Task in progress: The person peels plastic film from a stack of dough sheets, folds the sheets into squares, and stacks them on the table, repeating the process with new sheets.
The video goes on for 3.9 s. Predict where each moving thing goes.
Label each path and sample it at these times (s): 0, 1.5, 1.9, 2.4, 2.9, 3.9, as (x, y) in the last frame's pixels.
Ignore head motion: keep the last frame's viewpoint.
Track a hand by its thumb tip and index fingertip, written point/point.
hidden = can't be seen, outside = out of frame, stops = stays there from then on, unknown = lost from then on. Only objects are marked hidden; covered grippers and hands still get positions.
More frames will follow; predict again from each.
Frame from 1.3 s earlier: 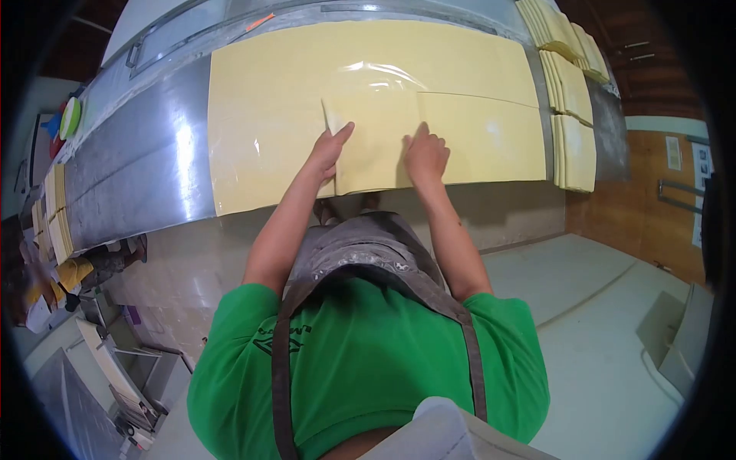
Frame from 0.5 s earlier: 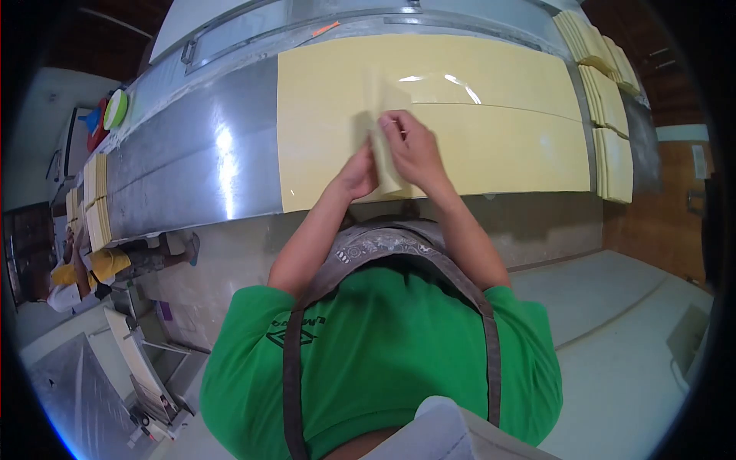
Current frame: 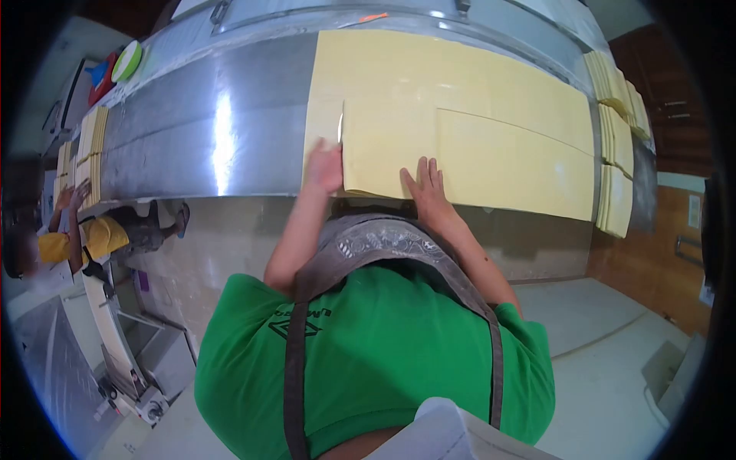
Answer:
yellow dough sheet: (389, 149) (397, 151) (397, 149) (530, 153) (629, 205) (620, 202)
yellow dough sheet: (454, 74) (454, 74) (454, 74) (454, 74) (454, 74) (464, 96)
left hand: (321, 132)/(347, 129) (383, 142)/(368, 115) (382, 127)/(366, 125) (521, 133)/(509, 130) (634, 191)/(628, 189) (592, 161)/(585, 156)
right hand: (421, 194)/(404, 166) (430, 157)/(451, 137) (430, 142)/(435, 144) (569, 161)/(568, 158) (647, 204)/(643, 205) (595, 137)/(598, 139)

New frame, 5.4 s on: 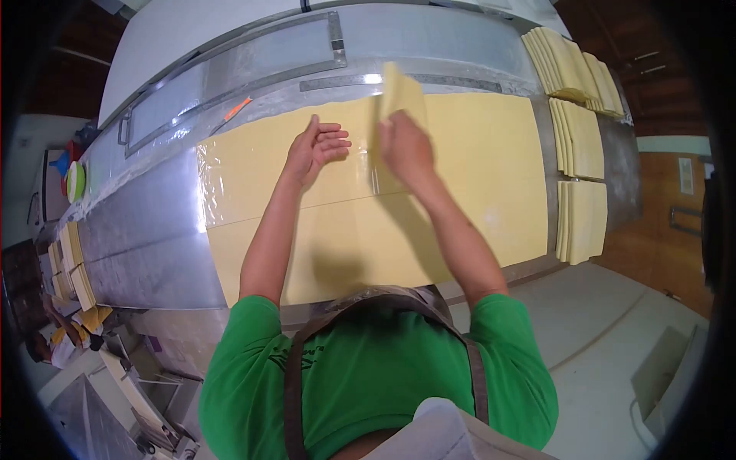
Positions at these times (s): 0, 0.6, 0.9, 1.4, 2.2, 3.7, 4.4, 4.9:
yellow dough sheet: (397, 124) (376, 141) (347, 136) (285, 155) (287, 159) (308, 147) (585, 142) (583, 139)
left hand: (326, 120)/(342, 120) (320, 167)/(304, 147) (302, 164)/(304, 154) (232, 157)/(249, 144) (187, 213)/(202, 228) (297, 149)/(288, 146) (590, 130)/(576, 120) (524, 84)/(519, 92)
right hand: (381, 124)/(393, 125) (391, 129)/(406, 132) (279, 126)/(299, 123) (299, 199)/(271, 174) (205, 225)/(209, 220) (362, 136)/(364, 135) (609, 141)/(607, 139) (511, 57)/(513, 56)

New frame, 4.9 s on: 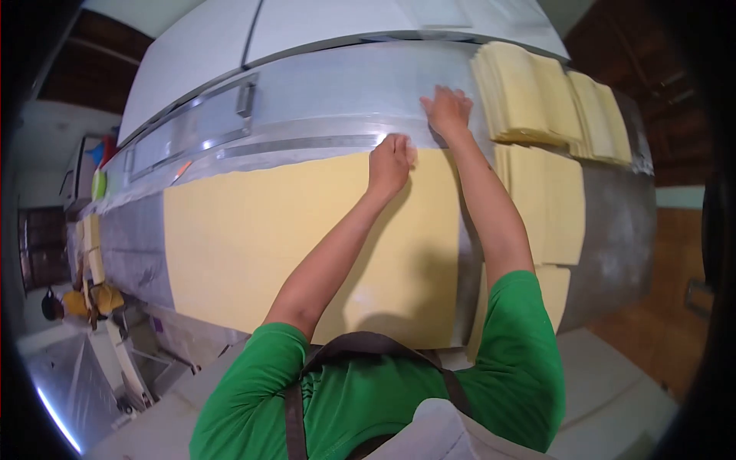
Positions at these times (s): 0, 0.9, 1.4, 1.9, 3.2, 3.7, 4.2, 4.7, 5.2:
clear plastic film: hidden (367, 92) (311, 117) (312, 181) (304, 194) (303, 200) (309, 190) (311, 183) (311, 183)
clear plastic film: hidden hidden hidden hidden hidden (200, 219) (198, 220) (239, 230) (242, 237)
left hand: (411, 138)/(410, 148) (345, 87)/(366, 100) (146, 147)/(148, 145) (159, 227)/(161, 220) (157, 198)/(160, 197) (160, 197)/(162, 195) (163, 195)/(164, 191) (154, 193)/(151, 187) (174, 227)/(172, 215)
right hand: (427, 95)/(435, 93) (424, 84)/(431, 85) (430, 202)/(413, 181) (361, 244)/(351, 207) (159, 215)/(168, 209) (159, 204)/(166, 205) (195, 227)/(199, 230) (278, 262)/(281, 264) (269, 259)/(274, 260)

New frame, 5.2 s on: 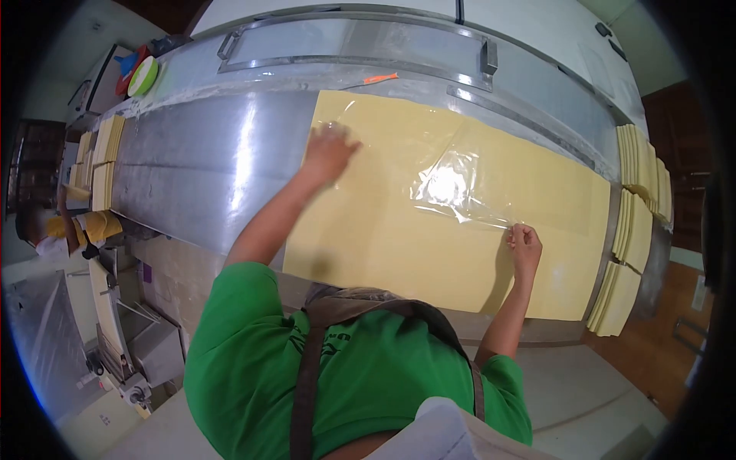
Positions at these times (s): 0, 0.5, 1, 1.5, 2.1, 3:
clear plastic film: (466, 190) (475, 191) (573, 231) (605, 302) (563, 293) (458, 262)
left hand: (358, 143)/(347, 126) (362, 141)/(343, 118) (444, 158)/(435, 128) (547, 205)/(550, 180) (543, 290)/(542, 256) (310, 246)/(299, 237)
right hand: (517, 223)/(514, 225) (533, 224)/(528, 226) (647, 262)/(642, 261) (658, 383)/(656, 381) (575, 280)/(571, 269) (565, 271)/(566, 269)

